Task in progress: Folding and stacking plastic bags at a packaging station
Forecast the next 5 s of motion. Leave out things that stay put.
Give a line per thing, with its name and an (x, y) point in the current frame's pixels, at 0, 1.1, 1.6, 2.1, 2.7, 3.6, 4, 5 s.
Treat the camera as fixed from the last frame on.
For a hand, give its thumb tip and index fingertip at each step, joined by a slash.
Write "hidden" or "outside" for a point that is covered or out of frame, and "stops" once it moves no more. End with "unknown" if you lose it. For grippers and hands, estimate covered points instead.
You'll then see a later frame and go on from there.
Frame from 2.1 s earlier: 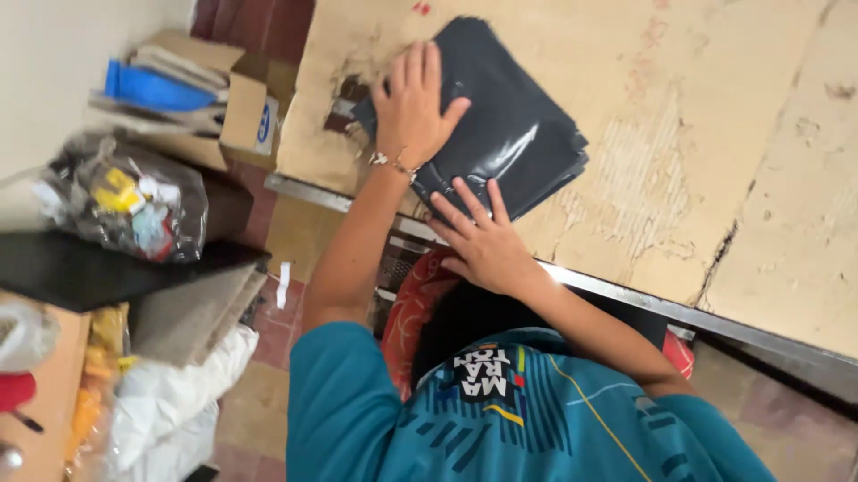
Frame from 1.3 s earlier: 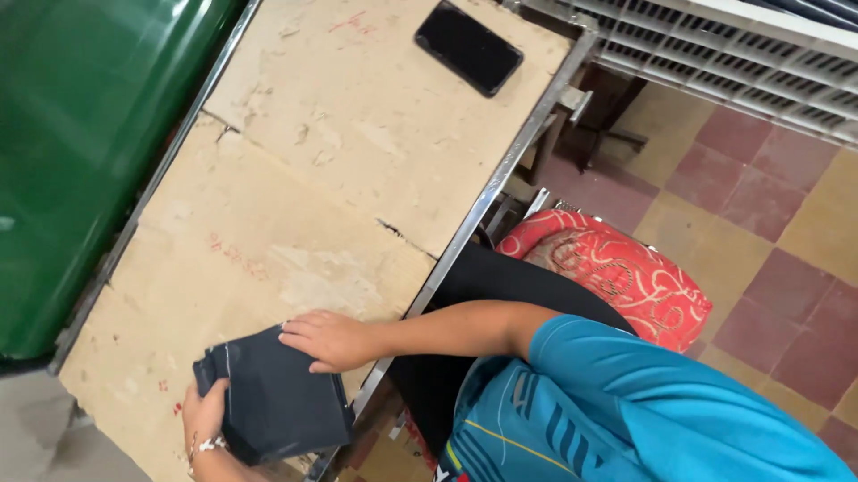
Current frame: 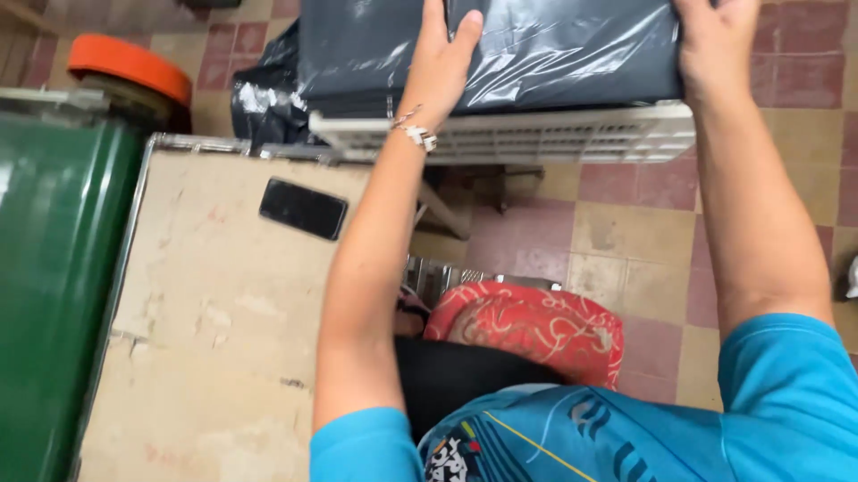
stack of folded dark plastic bags: (570, 47) (585, 26) (582, 46) (496, 55) hidden hidden hidden hidden
left hand: (474, 13)/outside (505, 68)/(533, 37) (502, 101)/(519, 68) (384, 283)/(386, 264) outside/(111, 473) outside outside outside
right hand: outside (658, 11)/outside (641, 40)/outside (473, 95)/(471, 68) (155, 300)/(167, 302) outside outside (265, 451)/(266, 446)

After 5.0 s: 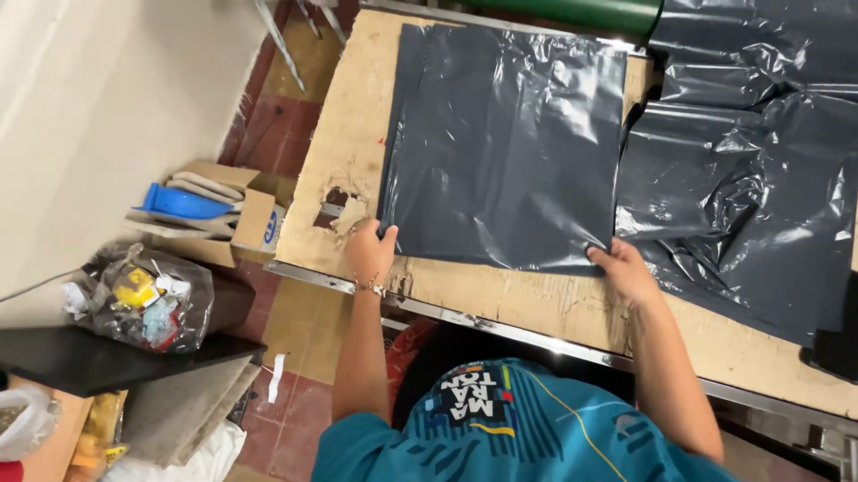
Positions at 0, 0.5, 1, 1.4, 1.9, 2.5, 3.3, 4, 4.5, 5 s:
dark gray plastic bag bundle: (507, 150) (503, 155) (507, 170) (504, 175) (503, 183) (485, 227) (485, 226) (460, 239) (417, 243) (405, 241)
dark gray plastic bag bundle: (744, 167) (744, 167) (744, 167) (744, 167) (744, 167) (744, 167) (744, 167) (744, 167) (691, 192) (652, 211)
left hand: (395, 229)/(381, 231) (386, 233)/(380, 236) (383, 235)/(381, 236) (509, 175)/(501, 155) (401, 120)/(443, 132) (391, 170)/(375, 157) (436, 279)/(420, 224) (391, 196)/(418, 223) (436, 193)/(421, 168) (644, 189)/(617, 182)
right hand: (585, 246)/(581, 243) (581, 250)/(591, 249) (581, 262)/(609, 253) (575, 115)/(602, 72) (570, 126)/(578, 123) (549, 287)/(550, 265) (532, 229)/(553, 199) (498, 302)/(482, 299) unknown

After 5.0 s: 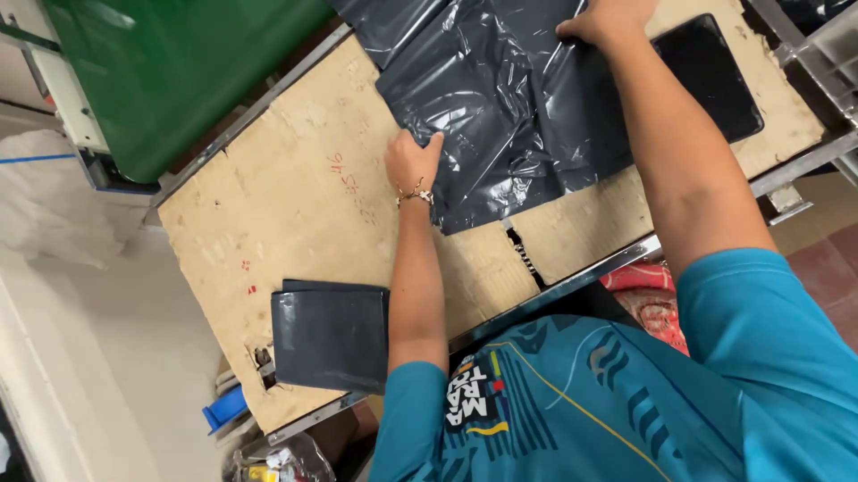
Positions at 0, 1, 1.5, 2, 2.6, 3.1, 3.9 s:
dark gray plastic bag bundle: (503, 100) (528, 245) (537, 236) (520, 227) (514, 213) (508, 216) (523, 308)
left hand: (439, 134)/(417, 147) (429, 282)/(399, 284) (410, 298)/(405, 279) (404, 307)/(394, 286) (453, 328)/(414, 298) (501, 384)/(469, 311) outside
right hand: (555, 33)/(590, 7) (614, 243)/(642, 183) (459, 283)/(462, 278) (457, 352)/(434, 316) (606, 247)/(661, 212) (586, 261)/(608, 193) (767, 312)/(776, 299)

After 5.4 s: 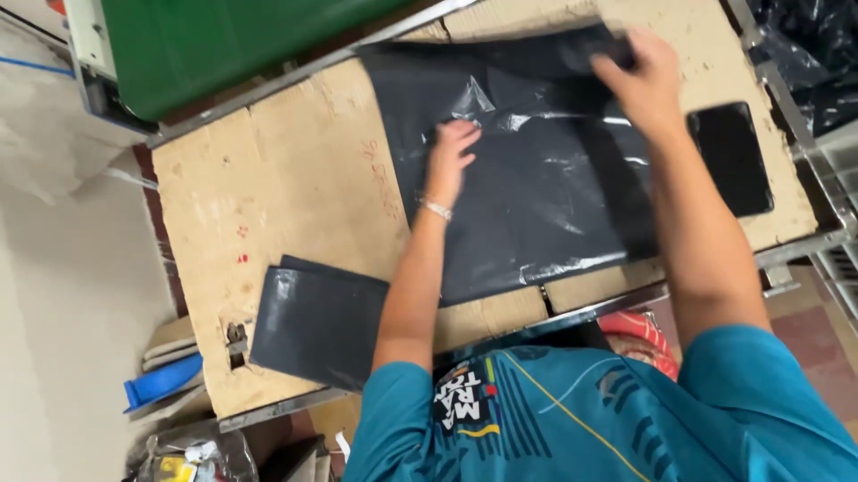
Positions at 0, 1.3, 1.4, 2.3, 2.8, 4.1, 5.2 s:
dark gray plastic bag bundle: (322, 321) (322, 321) (322, 321) (322, 321) (341, 329) outside outside
dark gray plastic bag bundle: (530, 167) (615, 252) (620, 245) (332, 374) (315, 354) outside outside
left hand: (469, 144)/(477, 125) (551, 171)/(557, 234) (543, 165)/(566, 197) (286, 355)/(265, 353) (295, 297)/(255, 290) (774, 309)/(764, 283) outside
right hand: (596, 58)/(608, 62) (616, 321)/(627, 340) (652, 297)/(629, 279) (434, 319)/(432, 291) (383, 340)/(388, 303) outside outside

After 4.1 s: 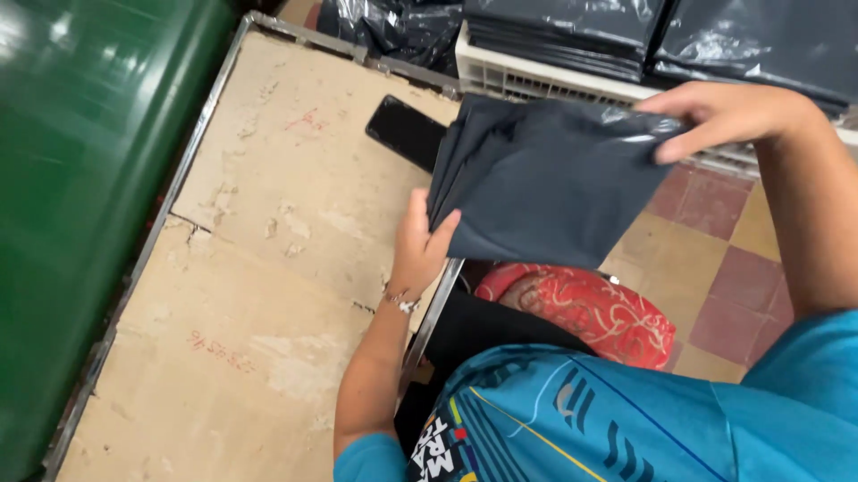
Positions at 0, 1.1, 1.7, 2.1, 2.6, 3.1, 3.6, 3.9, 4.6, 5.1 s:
dark gray plastic bag bundle: (543, 187) outside outside hidden hidden hidden hidden hidden hidden hidden
dark gray plastic bag bundle: (550, 178) outside outside hidden hidden hidden hidden hidden hidden hidden
dark gray plastic bag bundle: hidden hidden hidden hidden outside outside (85, 248) (154, 326) stops
left hand: (455, 212)/(443, 199) outside (272, 322)/(269, 315) (271, 345)/(272, 346) (214, 323)/(211, 320) (68, 361)/(107, 329) (148, 476)/(166, 459) outside outside outside
right hand: (658, 162)/(623, 146) outside (367, 273)/(366, 250) (305, 347)/(296, 330) (218, 230)/(214, 218) (161, 134)/(188, 154) (306, 274)/(312, 300) (303, 397)/(243, 367) (236, 361)/(242, 340) (313, 404)/(285, 363)

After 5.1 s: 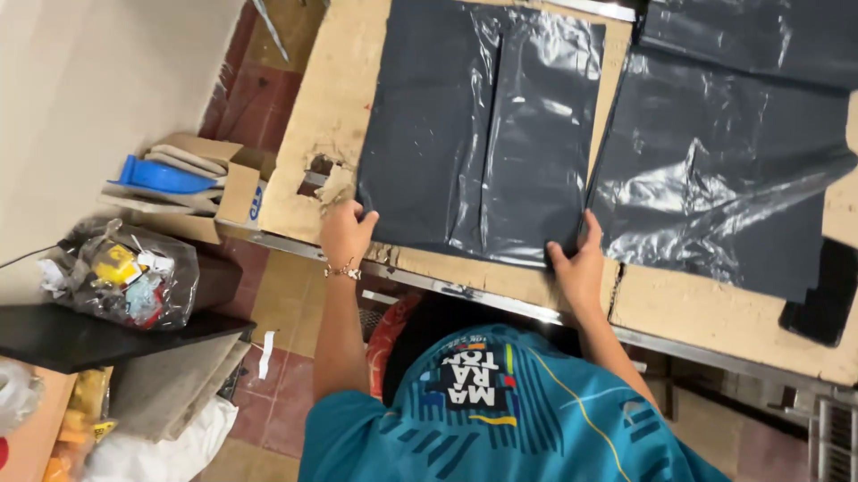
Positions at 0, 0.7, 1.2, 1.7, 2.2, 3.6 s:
dark gray plastic bag bundle: (480, 131) (493, 149) (493, 116) (487, 119) (485, 146) (487, 175)
left hand: (377, 215)/(362, 214) (372, 213)/(360, 214) (376, 184)/(363, 181) (493, 173)/(491, 137) (395, 58)/(453, 96) (483, 155)/(456, 113)
right hand: (550, 243)/(589, 208) (568, 247)/(582, 216) (558, 241)/(572, 206) (571, 67)/(600, 28) (583, 120)/(596, 112) (496, 154)/(511, 110)

